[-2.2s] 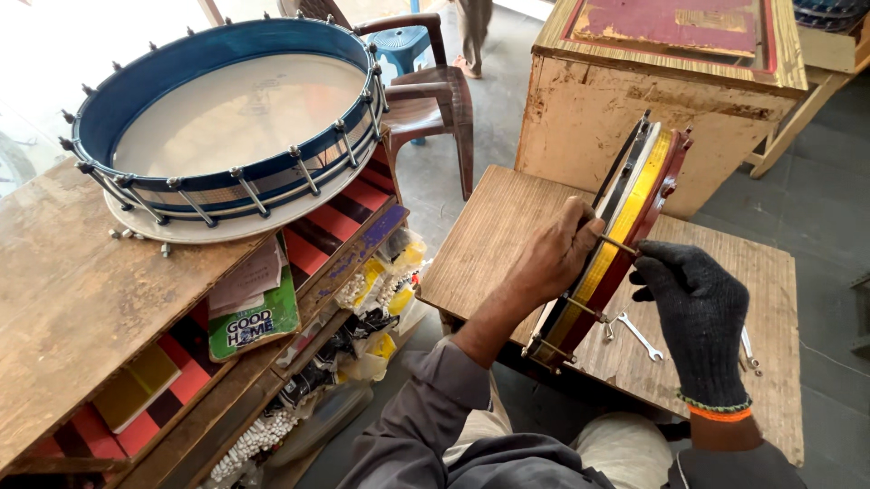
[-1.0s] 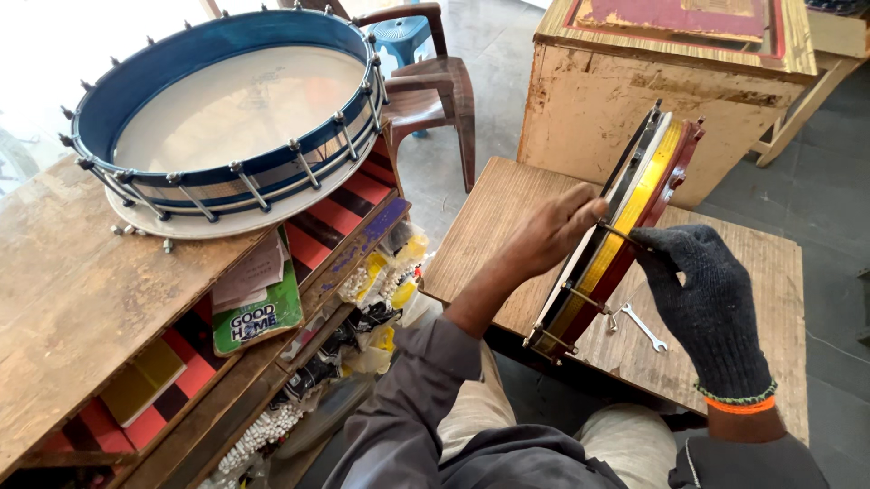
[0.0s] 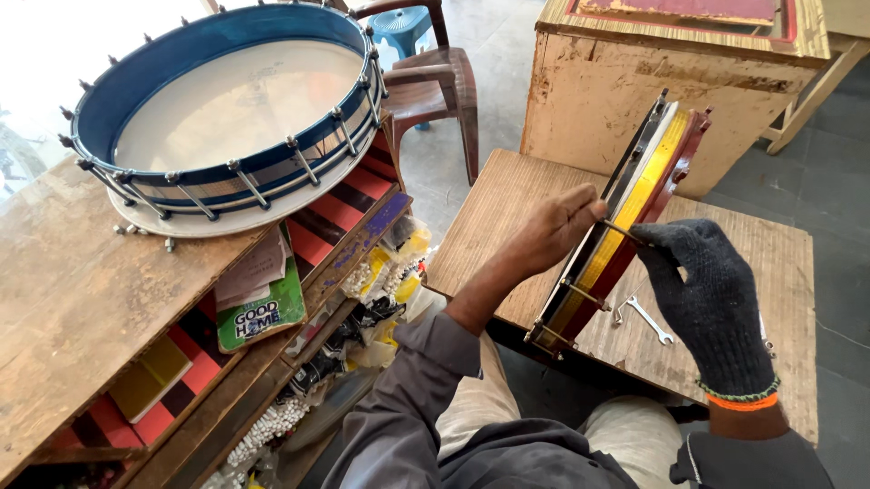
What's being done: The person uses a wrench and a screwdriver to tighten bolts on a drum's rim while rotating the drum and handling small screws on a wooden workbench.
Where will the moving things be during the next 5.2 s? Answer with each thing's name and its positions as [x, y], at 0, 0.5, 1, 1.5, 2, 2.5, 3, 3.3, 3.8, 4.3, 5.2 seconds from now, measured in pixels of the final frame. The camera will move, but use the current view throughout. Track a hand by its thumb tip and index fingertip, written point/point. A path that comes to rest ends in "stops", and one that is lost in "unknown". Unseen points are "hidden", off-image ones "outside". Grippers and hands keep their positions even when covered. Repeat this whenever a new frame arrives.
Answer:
red and yellow drum: [623, 225] [619, 228] [616, 232] [621, 230] [639, 227] [639, 214] [597, 208] [600, 196] [630, 211] [622, 235] [629, 231]
brass tension bolt: [621, 231] [618, 234] [613, 232] [615, 230] [642, 288] [654, 361] hidden hidden hidden hidden hidden
brass tension bolt: [586, 293] [586, 293] [586, 293] [586, 293] [591, 287] [595, 283] [524, 283] [529, 257] [606, 194] [618, 245] [647, 240]
left hand: [603, 208]/[591, 220] [602, 201]/[595, 216] [592, 198]/[594, 223] [585, 199]/[581, 212] [629, 275]/[620, 261] [592, 326]/[553, 262] [542, 321]/[512, 284] [544, 298]/[515, 267] [591, 241]/[563, 210] [580, 281]/[570, 250] [636, 282]/[600, 213]
right hand: [642, 249]/[642, 232] [637, 251]/[638, 235] [636, 251]/[636, 234] [640, 248]/[640, 231] [660, 279]/[661, 260] [656, 383]/[657, 382] [755, 387]/[740, 394] [767, 397]/[758, 387] [652, 350]/[656, 340] [665, 353]/[669, 354] [657, 283]/[674, 259]

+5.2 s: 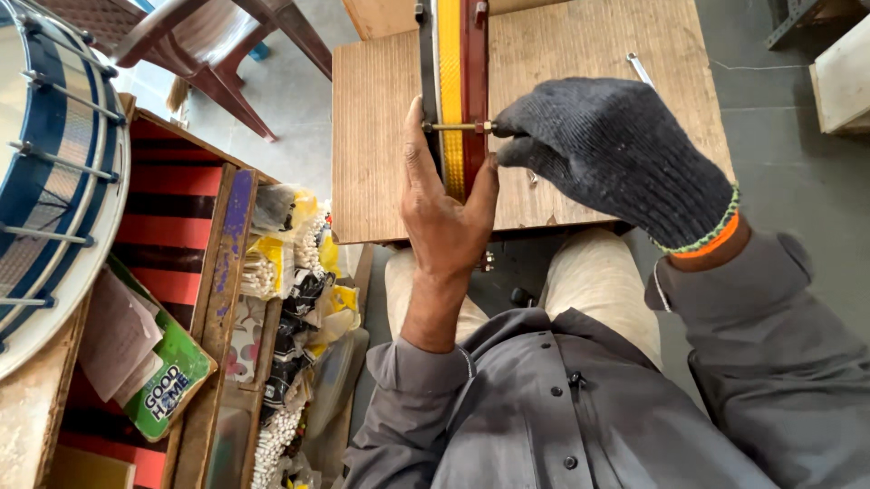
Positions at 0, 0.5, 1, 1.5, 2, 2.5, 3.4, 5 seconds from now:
red and yellow drum: [455, 109] [458, 106] [456, 100] [451, 98] [447, 105] [452, 123] [471, 110] [470, 123]
small open-end wrench: [566, 166] [566, 166] [577, 178] [575, 190] [612, 191] [616, 93] [536, 51] [503, 70]
brass tension bolt: [457, 126] [456, 131] [452, 119] [445, 105] [448, 110] [451, 125] [471, 125] [464, 127]
left hand: [492, 162]/[413, 105] [493, 164]/[419, 109] [484, 155]/[406, 104] [478, 144]/[402, 101] [483, 146]/[405, 102] [490, 157]/[408, 110] [508, 133]/[443, 75] [455, 150]/[423, 107]
right hand: [503, 161]/[511, 122] [489, 148]/[494, 118] [562, 191]/[568, 152] [589, 223]/[580, 214] [630, 168]/[628, 162] [696, 71]/[694, 43] [520, 44]/[524, 59] [498, 16]/[495, 39]

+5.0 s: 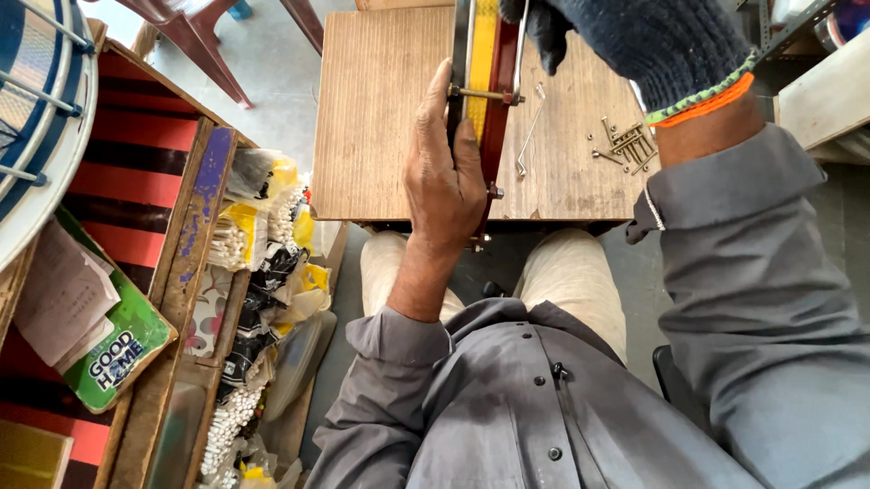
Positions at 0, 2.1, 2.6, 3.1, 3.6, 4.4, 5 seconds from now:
red and yellow drum: [485, 95] [481, 80] [476, 60] [481, 61] [478, 68] stops
small open-end wrench: [521, 48] hidden [513, 132] [658, 50] [602, 22] [549, 35] [523, 30]
brass tension bolt: [485, 94] [479, 90] [474, 64] [476, 78] stops
left hand: [467, 122]/[439, 71] [457, 115]/[438, 71] [451, 96]/[428, 48] [452, 106]/[430, 60] stops

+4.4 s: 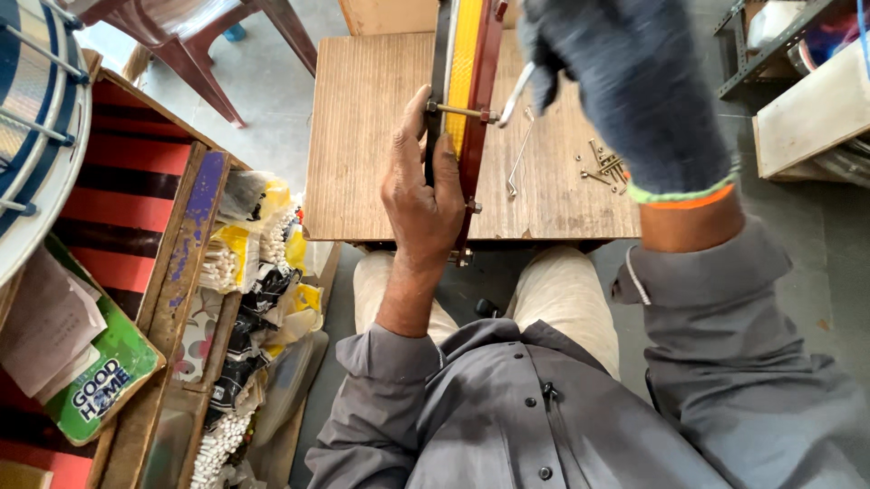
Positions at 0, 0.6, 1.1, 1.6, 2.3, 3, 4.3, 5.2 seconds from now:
red and yellow drum: [465, 109] [462, 106] [458, 98] [476, 107] [462, 100] [432, 90] [436, 110] [439, 94]
small open-end wrench: [519, 84] [498, 74] [486, 142] [495, 138] [481, 134] [546, 199] stops
brass tension bolt: [462, 111] [461, 109] [453, 97] [462, 105] [444, 108] stops
left hand: [441, 137]/[420, 95] [440, 136]/[419, 95] [431, 124]/[408, 85] [440, 133]/[419, 86] [426, 131]/[403, 89] [423, 133]/[397, 86] [424, 81]/[415, 80] [412, 102]/[416, 82]
right hand: [545, 11]/[530, 33] [495, 9]/[488, 27] [470, 241]/[472, 225] [485, 162]/[481, 150] [498, 185]/[491, 184] [546, 196]/[542, 172] [473, 132]/[490, 119] [461, 132]/[479, 117]

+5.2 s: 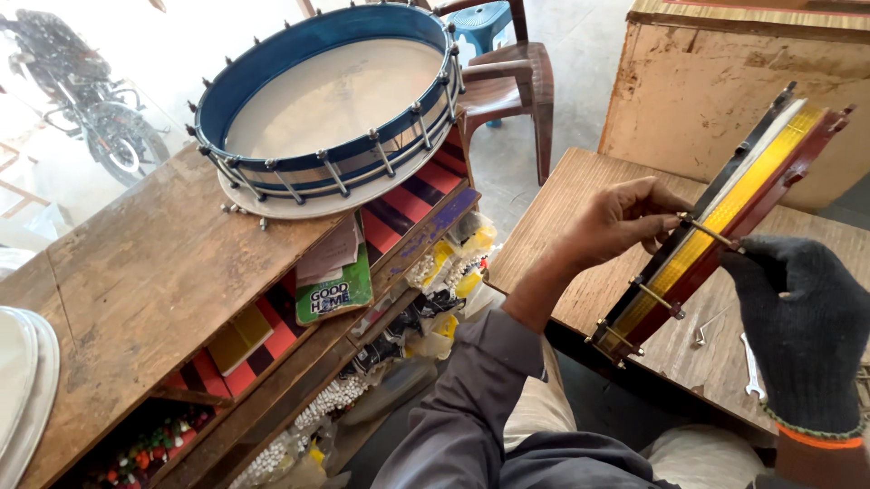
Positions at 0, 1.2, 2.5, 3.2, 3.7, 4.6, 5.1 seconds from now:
brass tension bolt: [711, 234] [707, 221] [615, 183] [822, 337] [851, 418] hidden hidden
brass tension bolt: [658, 297] [658, 297] [658, 297] [639, 289] [629, 285] [671, 217] [696, 244]
left hand: [675, 220]/[686, 207] [692, 187]/[693, 200] [603, 163]/[605, 179] [715, 304]/[688, 240] [652, 286]/[621, 219] [674, 252]/[633, 208] [702, 278]/[660, 219]
right hand: [725, 260]/[749, 256] [724, 246]/[745, 243] [744, 265]/[746, 236] [801, 350]/[798, 351] [835, 422]/[822, 434] [768, 390]/[779, 378] [764, 391]/[778, 389]

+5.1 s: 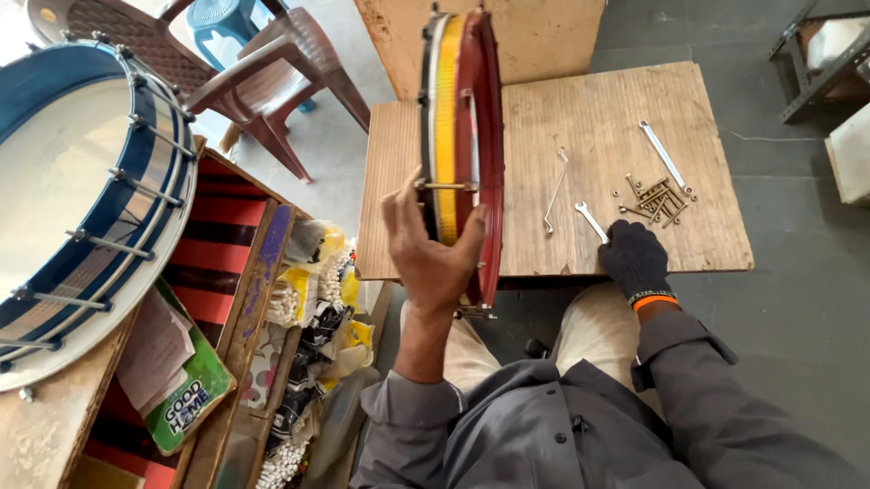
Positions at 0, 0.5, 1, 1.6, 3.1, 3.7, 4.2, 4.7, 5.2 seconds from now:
red and yellow drum: [462, 156] [445, 176] [447, 167] [445, 170] [453, 165] [449, 160] [442, 161] [463, 153] [463, 154]
small open-end wrench: [593, 224] [605, 236] [651, 189] [511, 150] [475, 124] [435, 214] [537, 137] [586, 204] hidden
brass tension bolt: [447, 186] [434, 187] [439, 189] [436, 185] [449, 186] [438, 159] [429, 162] [459, 180] [455, 182]
left hand: [480, 207]/[420, 171] [468, 208]/[408, 173] [478, 210]/[414, 170] [467, 212]/[402, 170] [445, 215]/[418, 176] [428, 191]/[403, 158] [425, 197]/[397, 162] [494, 203]/[421, 165] [490, 203]/[420, 170]
right hand: [605, 245]/[614, 238] [613, 259]/[622, 258] [667, 176]/[663, 178] [518, 102]/[512, 81] [455, 86]/[453, 91] [437, 291]/[443, 289] [547, 189]/[538, 180] [564, 225]/[560, 206] [485, 181]/[489, 178]

